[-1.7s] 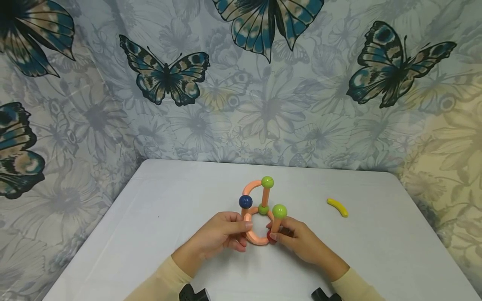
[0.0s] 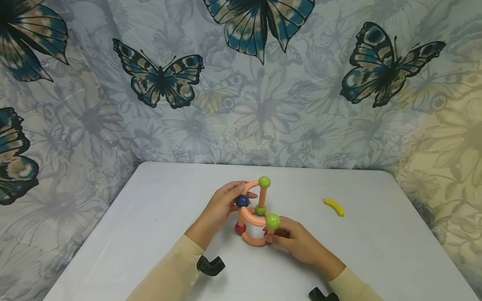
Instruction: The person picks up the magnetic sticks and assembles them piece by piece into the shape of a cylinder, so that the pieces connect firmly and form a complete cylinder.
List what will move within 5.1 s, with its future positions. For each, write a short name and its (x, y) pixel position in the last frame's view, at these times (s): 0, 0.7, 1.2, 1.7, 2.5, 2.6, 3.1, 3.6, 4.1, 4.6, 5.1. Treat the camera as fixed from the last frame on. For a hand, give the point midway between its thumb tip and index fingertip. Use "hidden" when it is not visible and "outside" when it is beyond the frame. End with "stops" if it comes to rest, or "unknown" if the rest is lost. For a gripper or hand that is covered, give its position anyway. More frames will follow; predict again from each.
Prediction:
yellow curved magnetic stick: (335, 205) (335, 205) (335, 205) (335, 205) (338, 207) (336, 205) (330, 213) (308, 211) (302, 205) (287, 193) (278, 194)
left hand: (255, 186) (253, 187) (250, 189) (244, 221) (248, 226) stops
right hand: (272, 238) (274, 236) (272, 233) (289, 218) (346, 201) (343, 205) (332, 210) (312, 203) (307, 200) (293, 189) (283, 191)

